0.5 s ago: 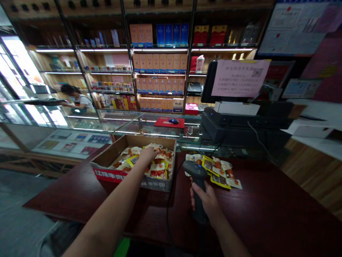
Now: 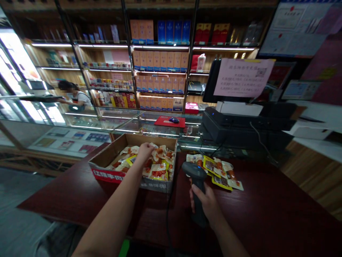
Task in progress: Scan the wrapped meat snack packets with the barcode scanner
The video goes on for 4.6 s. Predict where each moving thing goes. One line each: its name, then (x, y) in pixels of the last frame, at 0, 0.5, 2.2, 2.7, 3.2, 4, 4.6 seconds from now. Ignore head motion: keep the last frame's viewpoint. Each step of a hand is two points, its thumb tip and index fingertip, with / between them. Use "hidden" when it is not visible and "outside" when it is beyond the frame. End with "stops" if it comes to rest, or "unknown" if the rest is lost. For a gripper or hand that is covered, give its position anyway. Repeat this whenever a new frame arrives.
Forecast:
dark gray barcode scanner: (197, 188) (195, 186) (253, 204) (210, 192) (196, 187) (194, 188) (192, 190)
cream-wrapped meat snack packet: (157, 152) (158, 154) (206, 162) hidden hidden hidden hidden
cream-wrapped meat snack packet: hidden hidden hidden hidden (160, 152) (154, 153) (148, 153)
left hand: (154, 149)/(152, 150) (148, 154)/(144, 156) unknown
right hand: (191, 184)/(191, 182) (189, 182)/(188, 181) (246, 197)/(243, 203) (205, 187)/(202, 185) (190, 183)/(190, 182) (188, 185)/(187, 184) (187, 186)/(185, 186)

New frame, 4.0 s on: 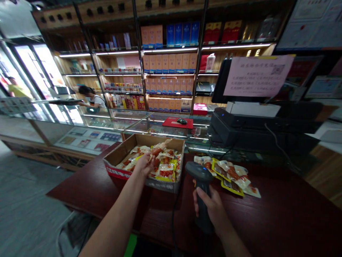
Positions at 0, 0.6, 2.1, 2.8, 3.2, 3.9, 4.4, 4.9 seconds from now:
dark gray barcode scanner: (201, 190) (200, 191) (234, 194) (248, 201) (211, 194) (203, 190) (201, 188) (200, 187)
cream-wrapped meat snack packet: (161, 153) (156, 153) (201, 153) (212, 163) hidden hidden hidden hidden
right hand: (196, 186)/(195, 185) (194, 187)/(193, 187) (227, 187)/(224, 185) (241, 194)/(236, 192) (205, 188)/(204, 187) (196, 184)/(197, 184) (195, 184)/(194, 183) (193, 183)/(192, 182)

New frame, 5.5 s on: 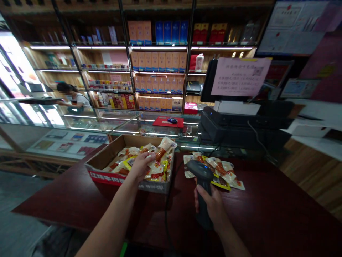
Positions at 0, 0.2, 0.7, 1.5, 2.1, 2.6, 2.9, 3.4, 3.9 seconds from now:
dark gray barcode scanner: (203, 187) (221, 188) (254, 198) (202, 192) (192, 192) (194, 185) (193, 182) (197, 184) (254, 200)
cream-wrapped meat snack packet: (162, 152) (184, 156) (206, 161) hidden hidden hidden hidden hidden hidden
cream-wrapped meat snack packet: hidden hidden hidden (158, 163) (159, 160) (159, 155) (160, 157) (163, 155) (205, 157)
left hand: (158, 156)/(156, 155) (182, 157)/(180, 157) (211, 162)/(210, 161) (159, 163)/(152, 164) (158, 166)/(155, 161) (153, 159)/(154, 157) (153, 160)/(155, 158) (156, 159)/(157, 157) (204, 158)/(202, 158)
right hand: (196, 183)/(196, 182) (215, 184)/(213, 184) (246, 191)/(243, 196) (196, 187)/(195, 185) (186, 188)/(186, 187) (186, 182)/(187, 181) (186, 179)/(186, 178) (191, 179)/(192, 181) (245, 191)/(244, 199)

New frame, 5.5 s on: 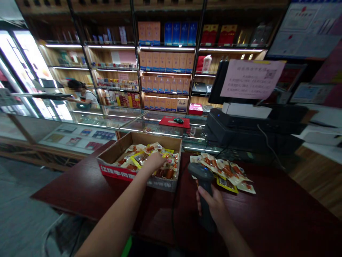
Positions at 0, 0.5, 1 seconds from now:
dark gray barcode scanner: (204, 190) (187, 191) (184, 191)
yellow-edged meat snack packet: (165, 164) (158, 151) (158, 152)
left hand: (165, 160)/(163, 162) (157, 151)/(159, 151) (157, 151)/(159, 151)
right hand: (197, 185)/(197, 184) (181, 187)/(182, 186) (176, 188)/(178, 190)

